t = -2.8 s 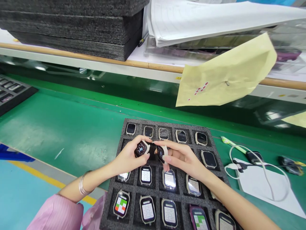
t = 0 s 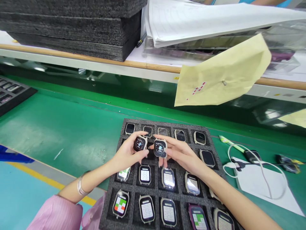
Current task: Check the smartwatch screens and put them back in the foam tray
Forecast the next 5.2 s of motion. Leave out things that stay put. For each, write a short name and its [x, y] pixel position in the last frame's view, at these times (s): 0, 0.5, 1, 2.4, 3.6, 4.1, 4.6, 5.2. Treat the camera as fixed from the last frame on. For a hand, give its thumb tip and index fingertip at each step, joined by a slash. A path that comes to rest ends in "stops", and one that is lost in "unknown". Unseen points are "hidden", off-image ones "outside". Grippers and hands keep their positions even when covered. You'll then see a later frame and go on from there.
silver smartwatch: [140, 144] [143, 144] [143, 145] [132, 150] [143, 146] [143, 149] stops
silver smartwatch: [160, 148] [163, 146] [164, 147] [150, 152] stops
silver smartwatch: hidden hidden hidden [162, 151] [173, 151] [171, 152] stops
left hand: [148, 151]/[148, 134] [142, 146]/[148, 134] [144, 147]/[149, 136] [138, 156]/[139, 141] [152, 150]/[150, 142] [150, 154]/[150, 146] [150, 151]/[148, 144] [148, 153]/[148, 146]
right hand: [164, 149]/[154, 135] [164, 149]/[156, 130] [162, 148]/[156, 133] [160, 155]/[160, 145] [179, 152]/[165, 137] [175, 153]/[164, 139] [175, 153]/[164, 139] [171, 154]/[162, 139]

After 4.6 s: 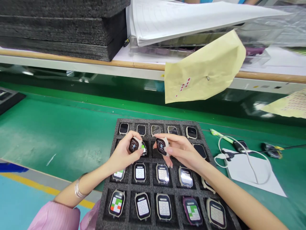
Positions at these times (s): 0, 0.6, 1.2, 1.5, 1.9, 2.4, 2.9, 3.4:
silver smartwatch: [134, 145] [134, 147] [133, 143] [133, 144] [132, 146] [135, 145] [141, 145] [141, 146]
left hand: [142, 148]/[140, 141] [141, 150]/[141, 143] [139, 145]/[139, 136] [139, 146]/[139, 138] [138, 149]/[138, 142] [143, 150]/[141, 138] [141, 148]/[146, 135] [142, 147]/[146, 137]

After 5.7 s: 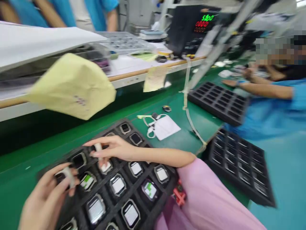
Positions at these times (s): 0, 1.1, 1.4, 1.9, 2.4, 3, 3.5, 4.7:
silver smartwatch: [65, 177] [64, 184] [60, 186] [57, 187] [54, 186] [54, 185] [58, 185] [64, 181]
silver smartwatch: [99, 149] [90, 158] [90, 157] [90, 157] [90, 154] [90, 155] [91, 157] [88, 160]
left hand: [75, 171]/[73, 164] [75, 182]/[73, 172] [72, 181]/[69, 173] [70, 180]/[66, 173] [68, 179]/[63, 172] [68, 178]/[63, 170] [72, 179]/[67, 168] [73, 180]/[72, 163]
right hand: [94, 157]/[82, 145] [91, 157]/[81, 152] [91, 156]/[80, 151] [90, 156]/[81, 150] [90, 155]/[82, 148] [90, 155]/[81, 148] [91, 156]/[80, 149] [89, 161]/[77, 148]

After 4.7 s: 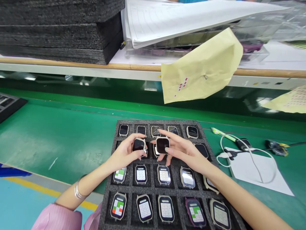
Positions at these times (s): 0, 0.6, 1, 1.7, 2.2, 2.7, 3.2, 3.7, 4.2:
silver smartwatch: [139, 146] [136, 148] [135, 148] [132, 145] [131, 144] [131, 144] [130, 144] [141, 147] [142, 149]
left hand: [145, 151]/[146, 137] [144, 152]/[145, 142] [141, 152]/[144, 143] [139, 149]/[140, 140] [137, 146]/[138, 138] [137, 146]/[137, 138] [136, 146]/[137, 138] [141, 150]/[147, 137] [142, 152]/[148, 139]
right hand: [166, 148]/[157, 129] [167, 152]/[158, 137] [167, 152]/[159, 139] [168, 150]/[159, 138] [166, 148]/[159, 138] [166, 148]/[159, 137] [166, 150]/[157, 138] [164, 148]/[156, 137] [164, 147]/[156, 135]

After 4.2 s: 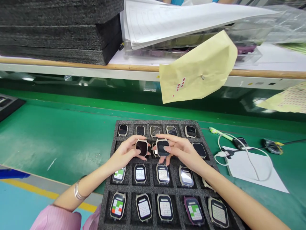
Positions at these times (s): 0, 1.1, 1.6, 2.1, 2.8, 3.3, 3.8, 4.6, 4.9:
silver smartwatch: [142, 148] [135, 148] [134, 146] [133, 146] [132, 144] [131, 145] [134, 144] [140, 146] [141, 148]
silver smartwatch: [163, 148] [163, 154] [164, 152] [165, 149] [166, 149] [166, 150] [164, 149] stops
left hand: [141, 151]/[147, 139] [140, 151]/[143, 142] [141, 150]/[142, 140] [141, 149]/[141, 139] [138, 147]/[140, 138] [137, 147]/[140, 138] [141, 147]/[140, 134] [140, 149]/[146, 136] [144, 147]/[147, 137]
right hand: [163, 146]/[155, 134] [164, 153]/[155, 140] [165, 152]/[155, 138] [165, 150]/[156, 137] [166, 149]/[157, 137] [166, 150]/[157, 138] [165, 148]/[156, 132] [164, 147]/[155, 132] [161, 152]/[155, 135]

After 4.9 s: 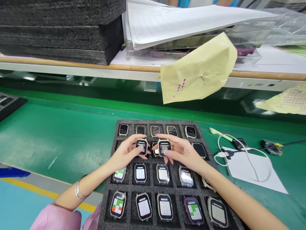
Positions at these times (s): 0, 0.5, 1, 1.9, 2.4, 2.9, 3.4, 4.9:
silver smartwatch: [142, 147] [142, 149] [140, 148] [147, 138] [144, 139] [144, 146] [142, 145] [140, 144]
silver smartwatch: [164, 148] [179, 152] [184, 158] [184, 158] [184, 158] hidden hidden hidden
silver smartwatch: [199, 150] [199, 150] [200, 153] [190, 148] [177, 146] [175, 148] [172, 150] [173, 151]
left hand: [145, 147]/[147, 136] [146, 146]/[148, 139] [145, 147]/[146, 137] [158, 142]/[156, 128] [153, 143]/[151, 130] [152, 150]/[153, 139] [149, 150]/[152, 140] [148, 148]/[150, 138]
right hand: [161, 152]/[155, 134] [179, 158]/[171, 141] [194, 152]/[195, 149] [179, 136]/[169, 129] [174, 139]/[168, 135] [175, 144]/[168, 138] [173, 147]/[164, 138] [174, 146]/[163, 139]

